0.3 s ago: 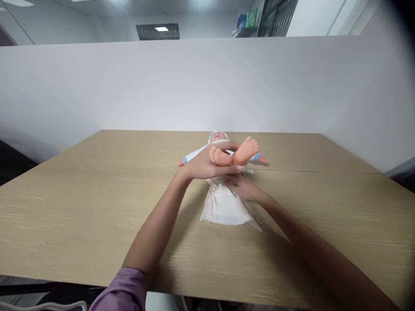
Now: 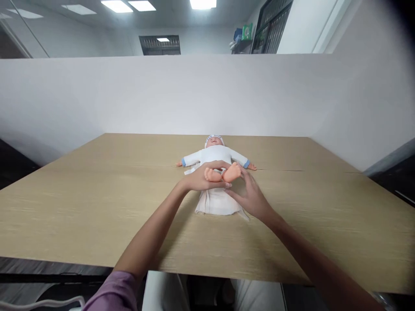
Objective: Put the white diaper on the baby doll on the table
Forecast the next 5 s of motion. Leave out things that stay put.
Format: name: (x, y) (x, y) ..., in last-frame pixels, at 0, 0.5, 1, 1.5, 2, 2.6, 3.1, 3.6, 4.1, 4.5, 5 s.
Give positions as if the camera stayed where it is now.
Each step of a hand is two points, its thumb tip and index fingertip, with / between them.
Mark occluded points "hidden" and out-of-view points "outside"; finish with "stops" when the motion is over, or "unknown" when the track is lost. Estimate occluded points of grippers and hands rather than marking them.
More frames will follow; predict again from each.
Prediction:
baby doll in white outfit: (216, 157) (217, 161) (216, 162) (216, 162) (217, 168) stops
white diaper: (219, 199) (219, 199) (219, 199) (219, 199) (218, 197) (216, 173) (215, 175) (217, 184) (218, 188) (219, 190) (218, 191)
left hand: (231, 187)/(235, 173) (200, 213)/(209, 197) (192, 211)/(209, 197) (195, 201)/(211, 198) (212, 215)/(215, 195) (210, 161)/(211, 160) (209, 160)/(209, 166) (202, 156)/(203, 154) (237, 183)/(232, 173) (236, 185)/(232, 173) (233, 185)/(230, 170)
right hand: (227, 189)/(237, 165) (248, 202)/(236, 197) (245, 202)/(235, 198) (245, 198)/(234, 199) (231, 213)/(227, 198) (230, 164)/(225, 163) (225, 161)/(224, 168) (242, 171)/(239, 169) (243, 185)/(250, 187) (243, 173)/(247, 181) (232, 182)/(226, 174)

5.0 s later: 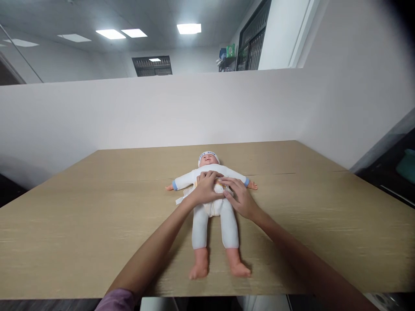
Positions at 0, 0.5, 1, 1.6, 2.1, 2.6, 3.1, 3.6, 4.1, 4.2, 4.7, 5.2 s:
left hand: (227, 194)/(224, 179) (184, 195)/(181, 194) (183, 194)/(177, 202) (199, 178)/(199, 189) (200, 186)/(196, 186) (208, 224)/(206, 228) (210, 213)/(199, 218) (208, 209)/(206, 213) (207, 208)/(197, 200) (206, 208)/(197, 200) (204, 201)/(206, 201) (201, 201)/(198, 201)
right hand: (226, 191)/(220, 183) (225, 195)/(220, 183) (198, 189)/(204, 188) (196, 187)/(206, 189) (207, 180)/(210, 181) (223, 225)/(222, 224) (218, 213)/(219, 214) (217, 217)/(218, 214) (222, 206)/(226, 204) (222, 206)/(225, 205) (220, 203)/(226, 210) (223, 202)/(228, 205)

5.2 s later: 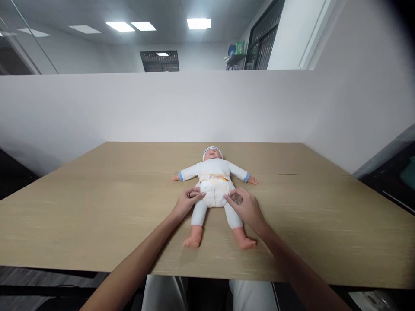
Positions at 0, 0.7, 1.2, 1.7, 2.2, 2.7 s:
baby doll in white outfit: (214, 172) (214, 173) (236, 202) outside outside outside
white diaper: (215, 191) (217, 192) (255, 237) outside outside outside
left hand: (206, 194)/(203, 194) (196, 174)/(189, 172) (199, 213)/(186, 215) unknown
right hand: (227, 196)/(231, 199) (233, 174)/(236, 172) (250, 188)/(248, 183) outside outside outside

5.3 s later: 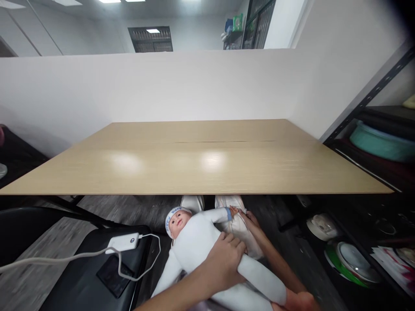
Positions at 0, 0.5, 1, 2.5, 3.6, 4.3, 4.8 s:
baby doll in white outfit: (207, 251) (207, 251) (208, 252) (208, 266) (221, 195) (213, 161) (211, 146)
left hand: (246, 277)/(242, 257) (245, 276)/(242, 258) (246, 276)/(242, 257) (211, 310)/(208, 295) (193, 186)/(189, 177) (191, 156)/(187, 154) (191, 143)/(184, 138)

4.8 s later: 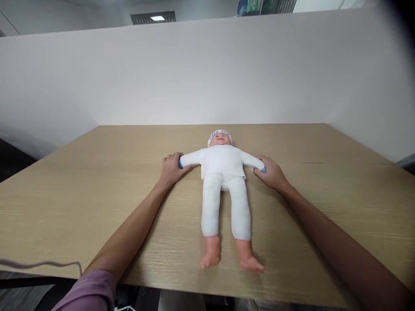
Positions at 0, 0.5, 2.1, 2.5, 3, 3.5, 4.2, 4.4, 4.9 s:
baby doll in white outfit: (223, 169) (219, 155) stops
white diaper: hidden hidden outside outside (234, 297) (233, 295) (227, 279) stops
left hand: (194, 166)/(184, 157) (187, 157)/(181, 148) outside outside outside/(225, 310) outside/(229, 307) (186, 281)/(183, 271) (187, 288)/(183, 282) (202, 289)/(196, 280)
right hand: (255, 169)/(253, 161) (254, 158)/(257, 152) outside outside outside (248, 287)/(242, 262) (225, 284)/(216, 252) stops

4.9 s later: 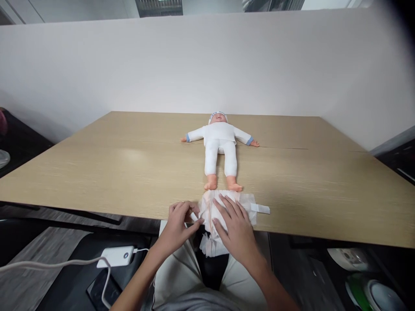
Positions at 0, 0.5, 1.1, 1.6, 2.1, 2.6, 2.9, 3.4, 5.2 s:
baby doll in white outfit: (220, 138) (220, 138) (219, 138) (218, 135) (214, 123) (215, 124) (217, 132) (218, 138) (219, 132)
white diaper: (220, 219) (220, 218) (221, 220) (225, 220) (219, 178) (218, 167) (218, 169) (218, 169) (219, 147)
left hand: (202, 219)/(198, 215) (181, 201)/(177, 198) (216, 182)/(234, 178) (233, 160)/(242, 153) (232, 131)/(236, 118) (232, 137)/(235, 125) (230, 158)/(235, 145) (198, 177)/(206, 168) (213, 133)/(211, 138)
right hand: (217, 219)/(213, 201) (217, 219)/(213, 200) (213, 219)/(210, 198) (214, 203)/(213, 183) (208, 152)/(208, 142) (222, 150)/(220, 146) (229, 156)/(229, 140) (244, 171)/(232, 171) (227, 137)/(224, 139)

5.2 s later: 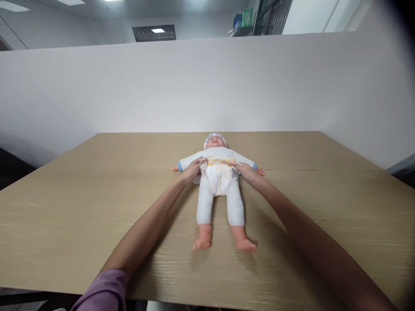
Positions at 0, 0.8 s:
white diaper: (219, 175) (224, 195)
left hand: (211, 161)/(209, 165) (238, 181)/(237, 177)
right hand: (227, 163)/(224, 164) (253, 190)/(258, 191)

